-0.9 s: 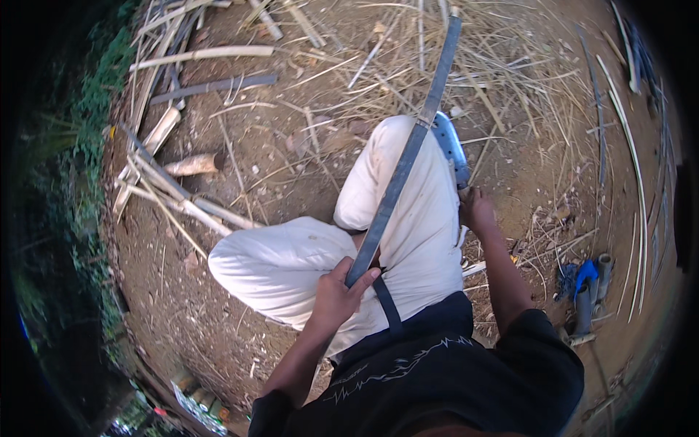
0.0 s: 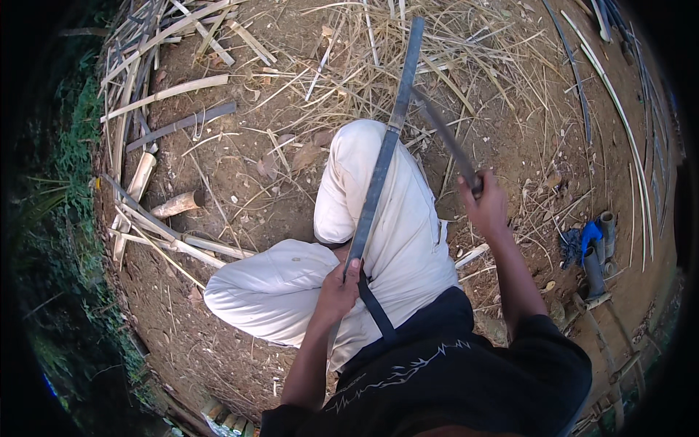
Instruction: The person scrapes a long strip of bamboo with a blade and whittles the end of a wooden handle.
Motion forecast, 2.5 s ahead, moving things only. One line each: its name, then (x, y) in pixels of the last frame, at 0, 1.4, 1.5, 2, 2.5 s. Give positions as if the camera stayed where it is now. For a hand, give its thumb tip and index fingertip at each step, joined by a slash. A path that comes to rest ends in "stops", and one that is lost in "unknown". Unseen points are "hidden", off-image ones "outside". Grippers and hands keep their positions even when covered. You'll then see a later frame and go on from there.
long bamboo strip: (377, 184) (373, 214) (379, 200) (374, 205) (373, 184)
broad machete with wooden handle: (451, 144) (392, 198) (405, 145) (385, 178) (396, 148)
left hand: (358, 260)/(362, 276) (355, 265)/(363, 297) (352, 266)/(360, 300) (358, 269)/(363, 304) (349, 279)/(350, 312)
right hand: (463, 189)/(475, 182) (434, 193)/(441, 184) (437, 178)/(445, 166) (427, 172)/(434, 159) (435, 147)/(444, 136)

